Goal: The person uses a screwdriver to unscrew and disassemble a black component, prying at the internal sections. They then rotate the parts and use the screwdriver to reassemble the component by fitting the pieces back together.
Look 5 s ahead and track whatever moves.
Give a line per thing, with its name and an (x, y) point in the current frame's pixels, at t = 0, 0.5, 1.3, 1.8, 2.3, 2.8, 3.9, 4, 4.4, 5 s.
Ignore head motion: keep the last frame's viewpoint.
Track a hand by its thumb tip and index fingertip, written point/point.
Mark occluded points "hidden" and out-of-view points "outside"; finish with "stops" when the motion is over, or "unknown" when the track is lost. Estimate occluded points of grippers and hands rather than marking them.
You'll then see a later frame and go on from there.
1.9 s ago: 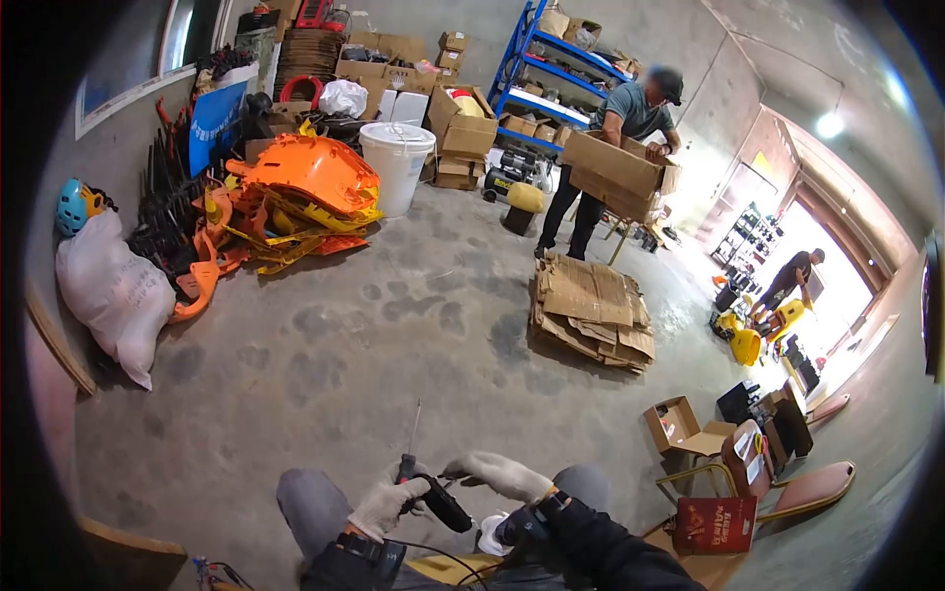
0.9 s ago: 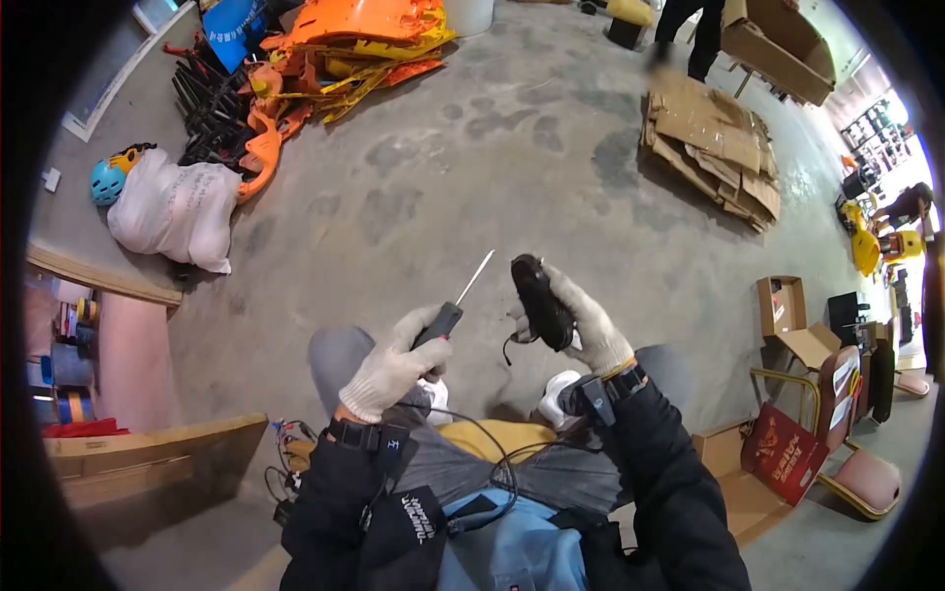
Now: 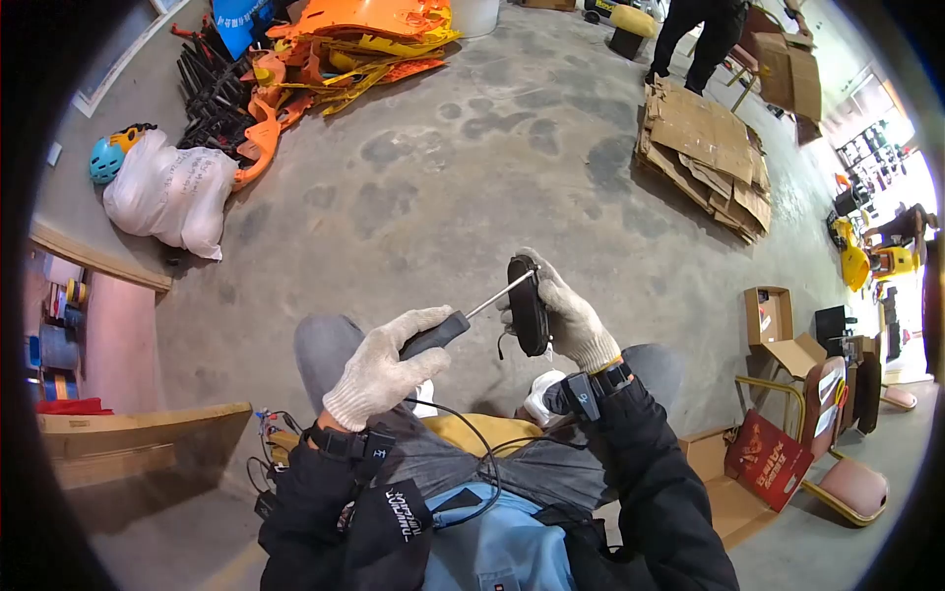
black oval component with wire: (527, 306) (532, 309) (533, 310) (537, 310) (538, 308) (536, 317) (536, 323) stops
left hand: (442, 356)/(447, 313) (441, 362)/(439, 316) (433, 359)/(439, 313) (430, 355)/(435, 309) (433, 338)/(442, 324) (437, 331)/(435, 319) (429, 325)/(420, 302) (424, 325)/(418, 308) (426, 327)/(417, 310) (427, 337)/(415, 313)
right hand: (547, 283)/(520, 255) (545, 289)/(519, 258) (542, 290)/(521, 262) (536, 297)/(523, 266) (538, 293)/(527, 264) (529, 300)/(523, 274) (532, 301)/(525, 279) (531, 303)/(524, 280) (533, 304)/(525, 283) (530, 308)/(524, 288)

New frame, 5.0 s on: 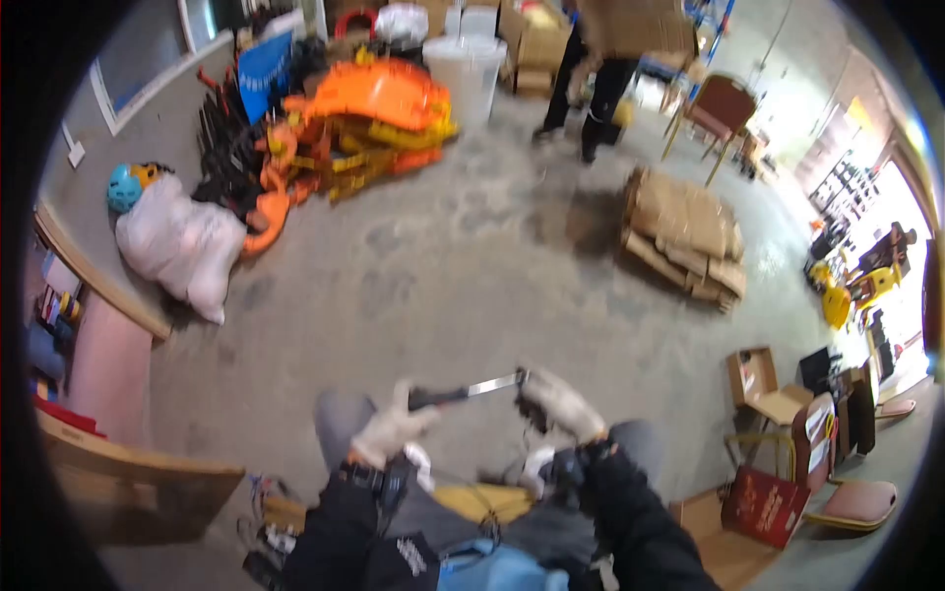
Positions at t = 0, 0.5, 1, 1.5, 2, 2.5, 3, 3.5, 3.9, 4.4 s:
left hand: (436, 411)/(424, 391) (429, 397)/(422, 377) (421, 395)/(423, 388) (433, 394)/(430, 389) (424, 382)/(424, 379) (431, 400)/(429, 394) (433, 397)/(429, 388) (437, 400)/(436, 396) (441, 406)/(442, 406) (447, 422)/(449, 411)

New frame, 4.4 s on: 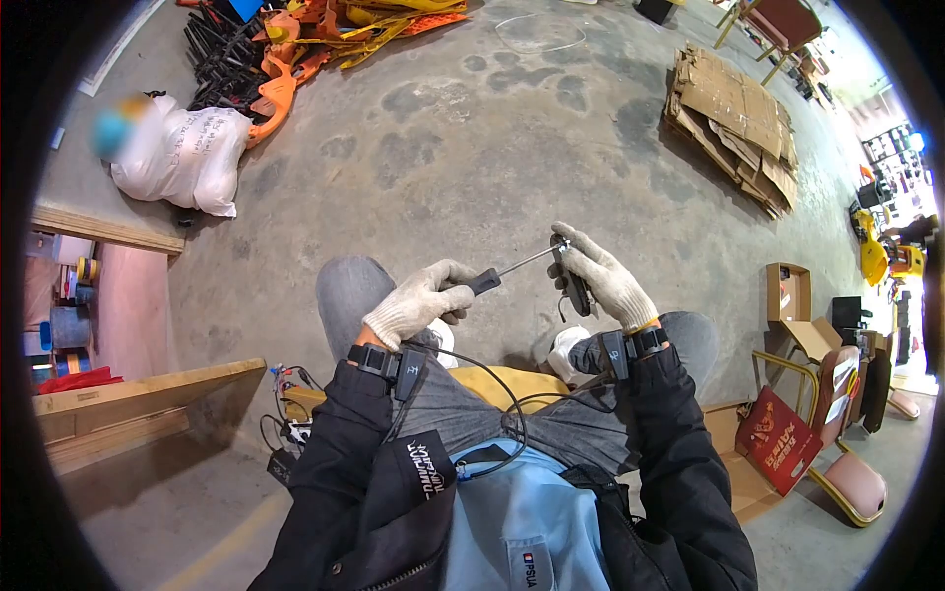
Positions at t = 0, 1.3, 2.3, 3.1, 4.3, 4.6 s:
screwdriver with black and red handle: (484, 281) (516, 257) (498, 252) (499, 233) (431, 279) (424, 281)
black oval component with wire: hidden (548, 299) (581, 256) (605, 247) (552, 259) (530, 263)
left hand: (471, 295)/(474, 281) (528, 271)/(518, 257) (508, 271)/(501, 269) (507, 251)/(501, 254) (437, 306)/(440, 286) (433, 299)/(440, 286)

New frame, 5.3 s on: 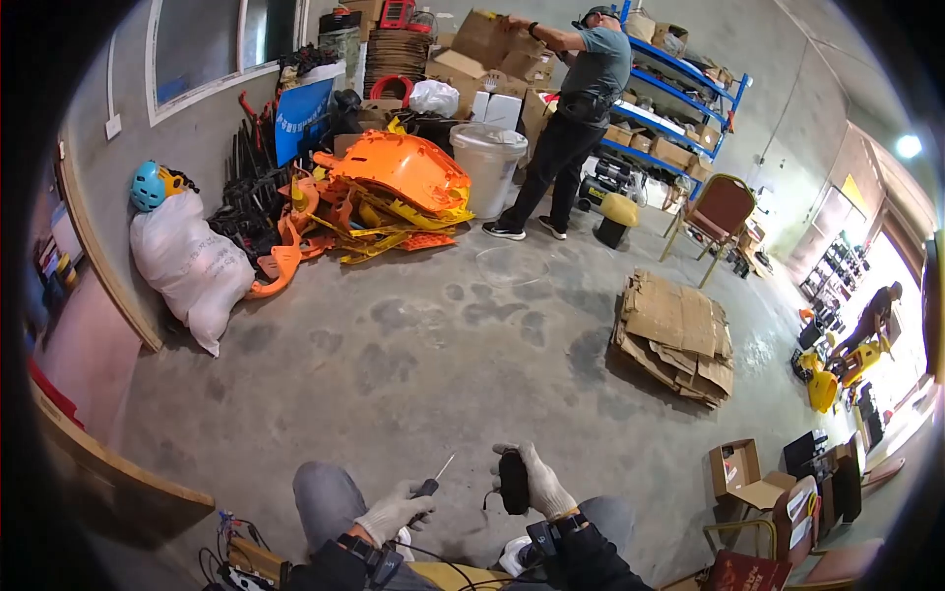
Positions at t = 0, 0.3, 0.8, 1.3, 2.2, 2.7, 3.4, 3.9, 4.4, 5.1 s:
screwdriver with black and red handle: (428, 488) (430, 490) (432, 482) (458, 487) (477, 479) (480, 479) (487, 476) (487, 477) (472, 479) (473, 477)
black oval component with wire: (514, 483) (517, 486) (522, 481) (532, 479) stops
left hand: (432, 503)/(428, 493) (435, 504)/(431, 493) (430, 499)/(430, 482) (447, 507)/(441, 481) (468, 503)/(464, 474) (469, 504)/(469, 474) (465, 500)/(479, 478) (468, 499)/(484, 476) (469, 488)/(464, 475) (457, 496)/(460, 469)
right hand: (523, 444)/(496, 449) (523, 450)/(500, 455) (536, 443)/(506, 450) (556, 437)/(518, 443) (550, 440)/(518, 447) (547, 441)/(518, 448) (546, 444)/(519, 451) (539, 450)/(517, 457) stops

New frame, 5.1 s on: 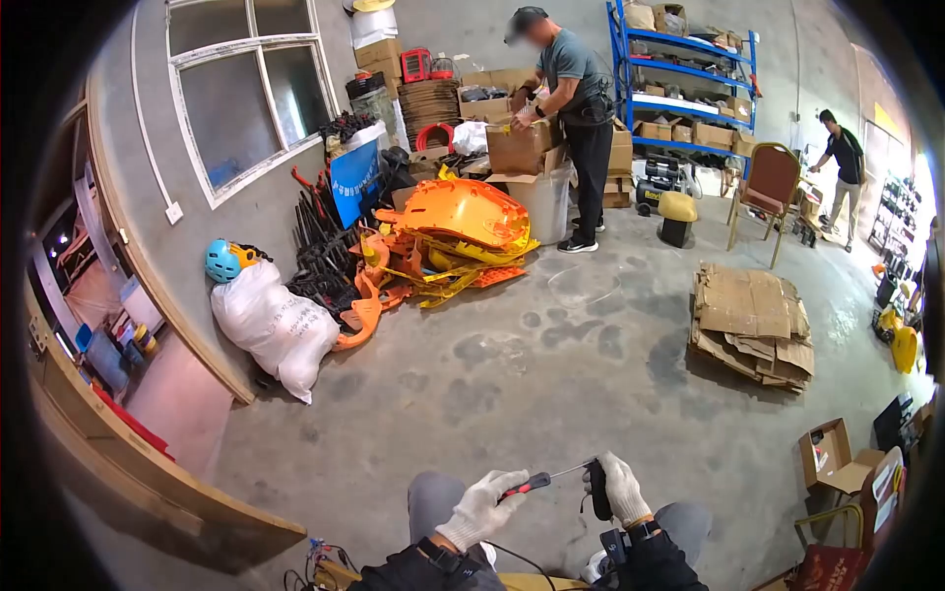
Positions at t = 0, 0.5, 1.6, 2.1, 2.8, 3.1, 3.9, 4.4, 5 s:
left hand: (520, 500)/(524, 475) (519, 497)/(512, 470) (512, 499)/(504, 488) (507, 496)/(512, 487) (508, 491)/(508, 476) (498, 495)/(506, 484) (507, 498)/(506, 477) (509, 498)/(507, 474) (503, 480)/(506, 475)
right hand: (605, 455)/(589, 466) (606, 457)/(591, 469) (599, 462)/(588, 477) (595, 463)/(585, 476) (596, 464)/(585, 479) (594, 472)/(593, 475) (602, 453)/(584, 466) stops

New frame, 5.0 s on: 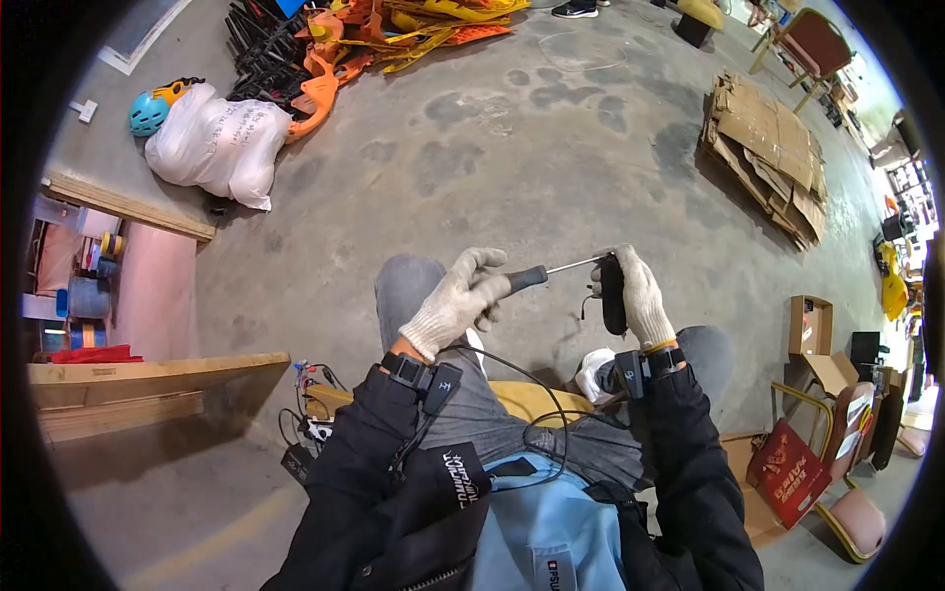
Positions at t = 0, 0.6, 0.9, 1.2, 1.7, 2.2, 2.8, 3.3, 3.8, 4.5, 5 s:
screwdriver with black and red handle: (530, 276) (532, 282) (530, 283) (529, 286) (531, 278) (531, 284) (529, 291) (521, 262) (568, 254) (562, 258) (556, 266)
black oval component with wire: (613, 294) (611, 296) (610, 297) (611, 298) (613, 293) (611, 295) (611, 295) (600, 300) (597, 307) (606, 311) (637, 280)
left hand: (500, 271)/(502, 262) (509, 284)/(502, 280) (505, 283)/(495, 267) (513, 304)/(501, 277) (503, 275)/(500, 274) (506, 286)/(504, 281) (517, 310)/(516, 298) (532, 288)/(524, 274) (579, 275)/(569, 275) (575, 278)/(570, 280) (561, 287)/(551, 287)
right hand: (623, 245)/(597, 259) (622, 250)/(599, 264) (620, 250)/(598, 264) (624, 253)/(601, 267) (624, 246)/(599, 259) (623, 247)/(597, 259) (623, 247)/(596, 260) (611, 249)/(580, 265) (602, 260)/(578, 270) (601, 264)/(586, 274) (638, 245)/(633, 238)

